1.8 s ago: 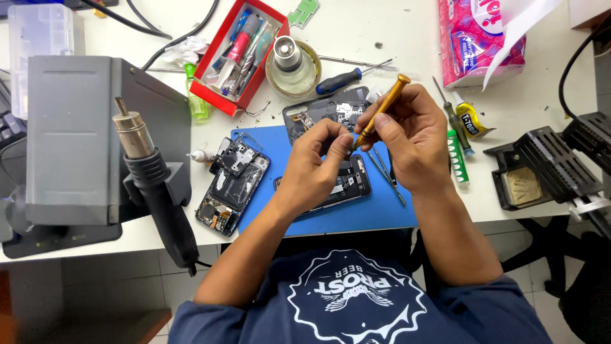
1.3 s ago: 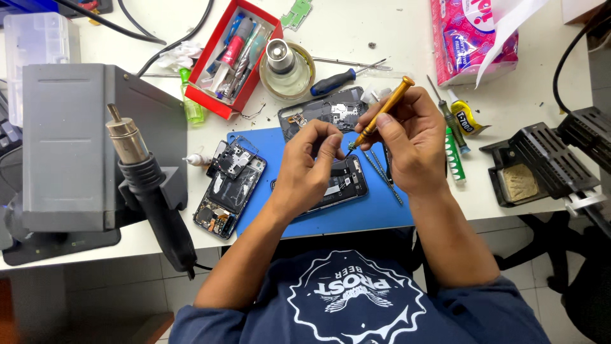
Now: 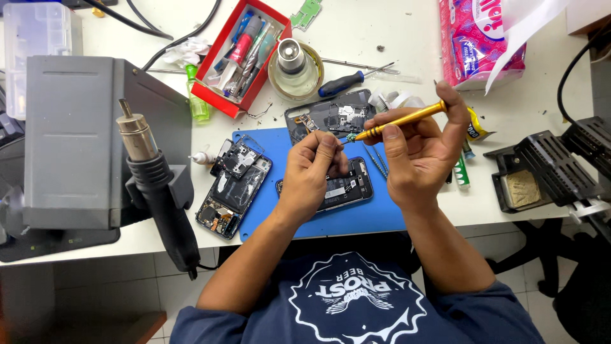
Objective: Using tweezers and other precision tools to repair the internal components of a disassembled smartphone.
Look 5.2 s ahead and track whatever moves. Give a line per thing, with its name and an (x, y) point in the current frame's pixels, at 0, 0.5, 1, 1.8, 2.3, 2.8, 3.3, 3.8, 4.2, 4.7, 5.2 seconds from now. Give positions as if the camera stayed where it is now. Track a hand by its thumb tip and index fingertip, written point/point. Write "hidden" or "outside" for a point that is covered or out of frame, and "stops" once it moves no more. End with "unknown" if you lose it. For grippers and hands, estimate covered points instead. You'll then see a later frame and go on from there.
gold precision screwdriver: (399, 121) (397, 127) (408, 132) (392, 143) (384, 152) (383, 154) (394, 144) (399, 134) stops
left hand: (331, 136)/(339, 151) (331, 137)/(338, 152) (339, 152)/(342, 141) (359, 187)/(360, 174) stops
right hand: (389, 126)/(437, 88) (383, 132)/(436, 98) (397, 135)/(445, 102) (381, 148)/(399, 121) (371, 158)/(379, 137) (372, 159)/(376, 142) (387, 148)/(403, 122) (394, 134)/(417, 108) stops

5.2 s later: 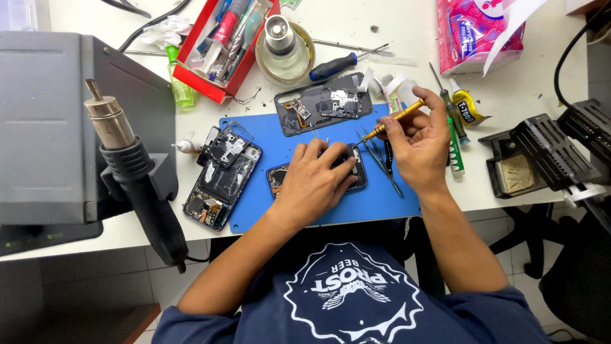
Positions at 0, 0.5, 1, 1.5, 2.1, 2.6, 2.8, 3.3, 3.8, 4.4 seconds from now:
gold precision screwdriver: (393, 119) (392, 124) (387, 130) (380, 138) hidden hidden hidden hidden hidden hidden
right hand: (389, 119)/(413, 91) (386, 124)/(411, 95) (379, 133)/(401, 104) (370, 141)/(385, 119) (356, 141)/(366, 143) (353, 146)/(356, 140) (353, 142)/(342, 136) (357, 144)/(338, 135) (356, 146)/(331, 135) (358, 151)/(322, 121)

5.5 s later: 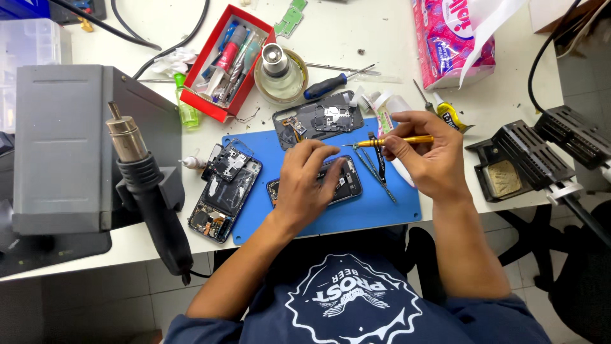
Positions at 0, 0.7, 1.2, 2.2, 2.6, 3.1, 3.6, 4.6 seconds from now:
gold precision screwdriver: (393, 141) (388, 145) (388, 146) (387, 147) (385, 145) (382, 149) (374, 156) (389, 171)
left hand: (342, 159)/(339, 152) (345, 153)/(352, 157) (347, 154)/(348, 157) (337, 148)/(339, 154) (320, 133)/(328, 147) (319, 131)/(331, 146) (322, 130)/(330, 142) (348, 186)/(349, 184)
right hand: (388, 139)/(392, 117) (380, 141)/(383, 122) (382, 140)/(388, 122) (382, 141)/(386, 126) (386, 140)/(393, 127) (378, 148)/(392, 134) (368, 152)/(378, 146) (382, 167)/(372, 149)

